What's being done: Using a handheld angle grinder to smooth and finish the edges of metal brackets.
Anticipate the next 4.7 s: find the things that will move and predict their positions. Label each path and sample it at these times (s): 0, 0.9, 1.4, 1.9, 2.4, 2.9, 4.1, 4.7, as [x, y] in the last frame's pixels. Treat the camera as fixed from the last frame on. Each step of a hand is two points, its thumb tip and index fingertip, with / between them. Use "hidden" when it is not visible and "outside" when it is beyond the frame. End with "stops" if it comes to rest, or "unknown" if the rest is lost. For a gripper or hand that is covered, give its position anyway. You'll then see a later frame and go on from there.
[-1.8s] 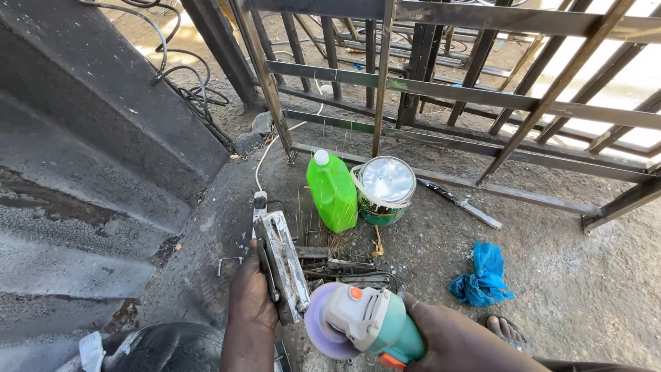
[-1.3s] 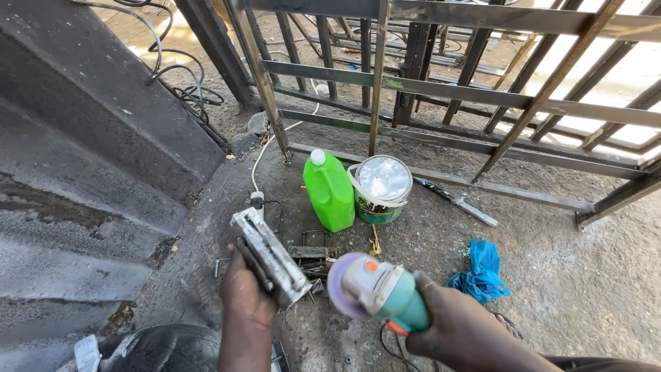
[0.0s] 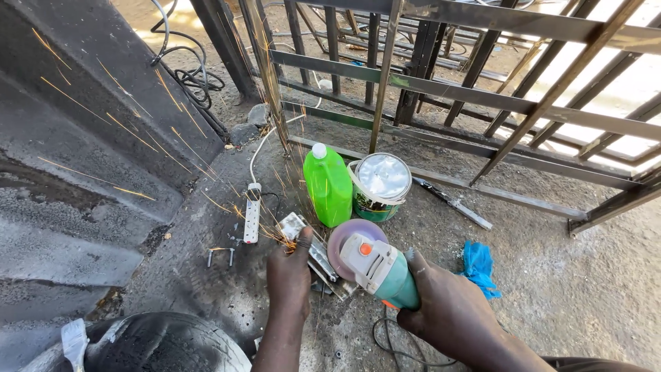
teal angle grinder: [377, 269] [366, 306] [363, 311] [370, 310] [368, 298] [375, 288] [379, 271] [380, 267]
shiny metal latch bracket: [315, 255] [302, 245] [303, 246] [298, 247] [291, 246] [297, 244] [311, 254] [283, 247]
left hand: [307, 229]/[296, 255] [296, 224]/[299, 255] [298, 225]/[300, 258] [287, 225]/[294, 240] [280, 223]/[288, 252] [290, 223]/[290, 255] [309, 231]/[305, 260] [268, 227]/[275, 252]
right hand: [406, 318]/[414, 286] [404, 356]/[401, 310] [395, 358]/[391, 316] [409, 356]/[399, 314] [405, 349]/[401, 307] [410, 340]/[410, 297] [410, 317]/[418, 285] [406, 321]/[416, 280]

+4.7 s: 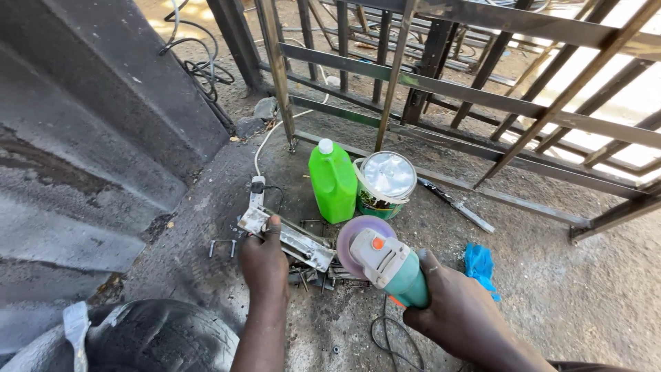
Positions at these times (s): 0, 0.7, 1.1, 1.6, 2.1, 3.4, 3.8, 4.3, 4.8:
teal angle grinder: [385, 262] [388, 259] [402, 242] [381, 262] [381, 263] [376, 272] [376, 273] [376, 273] [392, 247]
shiny metal latch bracket: [288, 239] [283, 243] [299, 232] [299, 231] [300, 232] [300, 229] [300, 229] [302, 228] [294, 228]
left hand: [275, 219]/[281, 244] [261, 217]/[275, 239] [286, 215]/[272, 247] [291, 216]/[288, 235] [295, 216]/[288, 248] [300, 217]/[305, 234] [301, 217]/[300, 243] [305, 217]/[305, 240] [288, 218]/[289, 228]
right hand: [410, 316]/[421, 277] [414, 312]/[424, 273] [418, 297]/[433, 270] [404, 317]/[414, 274] [402, 318]/[410, 276] [399, 325]/[401, 290] [400, 326]/[400, 290] [399, 327]/[400, 290] [408, 304]/[413, 269]

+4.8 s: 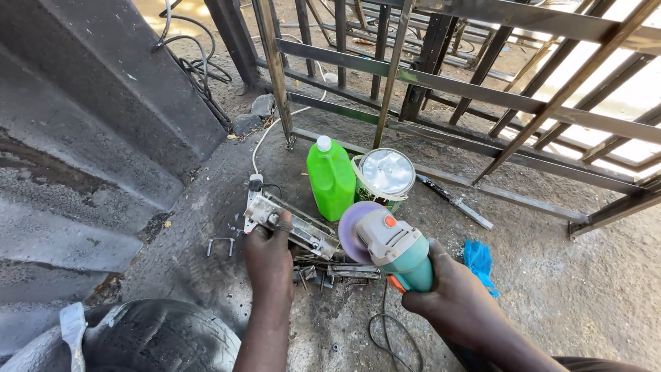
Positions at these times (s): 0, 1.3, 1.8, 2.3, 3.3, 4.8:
teal angle grinder: [391, 244] [407, 218] [408, 217] [407, 220] [417, 209] [385, 262]
shiny metal latch bracket: [293, 225] [365, 256] [365, 256] [361, 256] [363, 256] [329, 237]
left hand: [287, 214]/[288, 225] [367, 241]/[360, 226] [367, 241]/[349, 226] [363, 241]/[348, 226] [366, 243]/[356, 230] [328, 228]/[319, 217]
right hand: [407, 301]/[413, 266] [416, 275]/[436, 245] [419, 272]/[440, 245] [425, 275]/[438, 238] [426, 265]/[446, 240] [411, 313]/[418, 267]

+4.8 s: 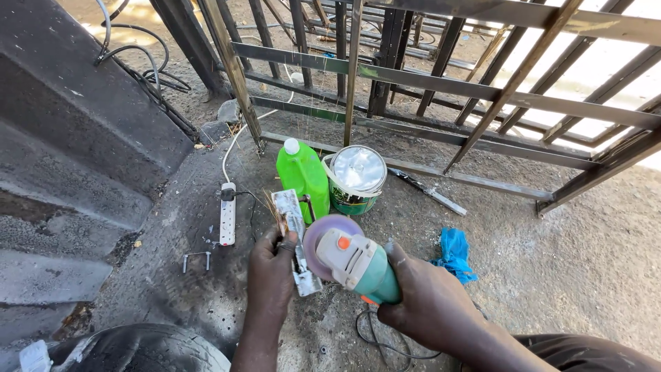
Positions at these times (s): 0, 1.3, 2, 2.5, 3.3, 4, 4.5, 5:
teal angle grinder: [354, 262] [406, 253] [409, 264] [407, 259] [408, 254] [351, 275] [364, 273] [360, 270]
shiny metal latch bracket: [296, 243] [290, 290] [323, 353] [330, 348] [269, 271] [273, 266] [284, 262] [289, 270]
left hand: [293, 234]/[285, 223] [280, 288]/[277, 294] [324, 366]/[312, 346] [343, 351]/[327, 355] [222, 249]/[253, 244] [248, 224]/[233, 201] [252, 221]/[278, 220] [266, 225]/[284, 223]
right hand: [382, 311]/[388, 263] [397, 274]/[402, 260] [406, 289]/[405, 280] [399, 277]/[403, 268] [401, 273]/[400, 260] [358, 320]/[358, 289] [378, 309]/[366, 290] [376, 321]/[359, 281]

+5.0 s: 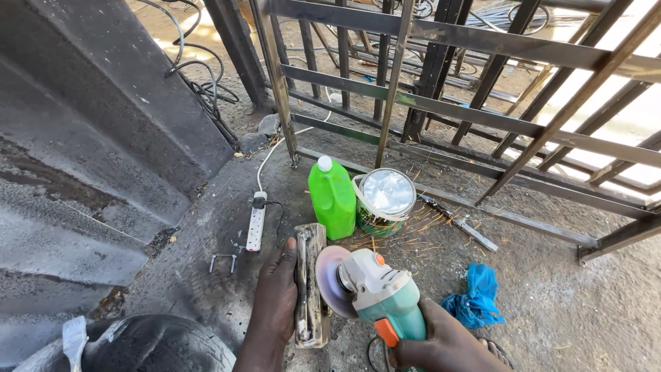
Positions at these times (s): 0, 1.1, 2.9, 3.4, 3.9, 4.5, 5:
teal angle grinder: [380, 296] [375, 283] [477, 288] [479, 287] [460, 274] [417, 293] [376, 285]
shiny metal latch bracket: [311, 285] [294, 276] hidden hidden hidden hidden hidden
dark rusty metal latch bracket: [353, 290] [353, 290] [353, 290] [348, 297] [342, 255] [299, 285] [321, 285]
left hand: [294, 240]/[310, 239] [263, 242]/[271, 242] [361, 309]/[369, 295] [356, 334]/[358, 322] [321, 238]/[336, 229] [261, 256]/[268, 248] [300, 242]/[321, 244]
right hand: [391, 349]/[378, 306] [382, 339]/[378, 286] [476, 316]/[466, 318] [480, 314]/[466, 320] [449, 298]/[438, 304] [422, 336]/[411, 308] [380, 334]/[373, 294]

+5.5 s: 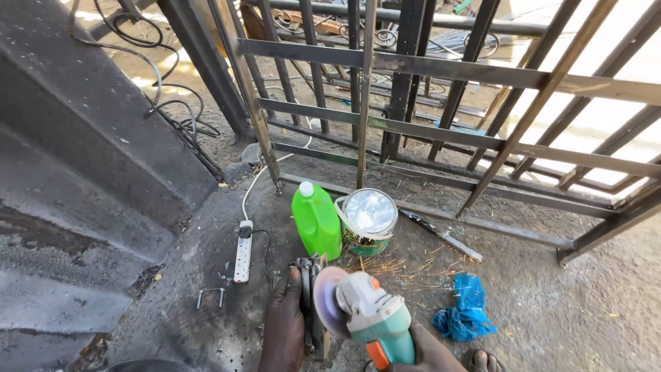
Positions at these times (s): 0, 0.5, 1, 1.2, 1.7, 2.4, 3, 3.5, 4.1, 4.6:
teal angle grinder: [373, 315] [388, 304] [383, 310] [390, 300] [400, 293] [375, 312] [373, 315] [366, 305] [359, 317] [358, 313]
dark rusty metal latch bracket: [313, 308] [318, 304] [316, 299] [321, 301] [325, 299] [316, 310] [308, 317] [309, 321] [300, 319] [290, 314]
left hand: [295, 270]/[312, 268] [302, 271]/[320, 285] [301, 268]/[317, 272] [311, 274]/[324, 284] [309, 271]/[326, 287] [291, 273]/[307, 272] [297, 284]/[308, 297] [294, 283]/[309, 283] [278, 291]/[295, 297] [254, 284]/[280, 293]
right hand: [383, 363]/[389, 311] [391, 350]/[392, 312] [391, 363]/[399, 296] [402, 351]/[393, 298] [402, 344]/[403, 293] [391, 365]/[386, 307] outside/[383, 303] [382, 361]/[371, 295] outside/[366, 314] outside/[376, 308]

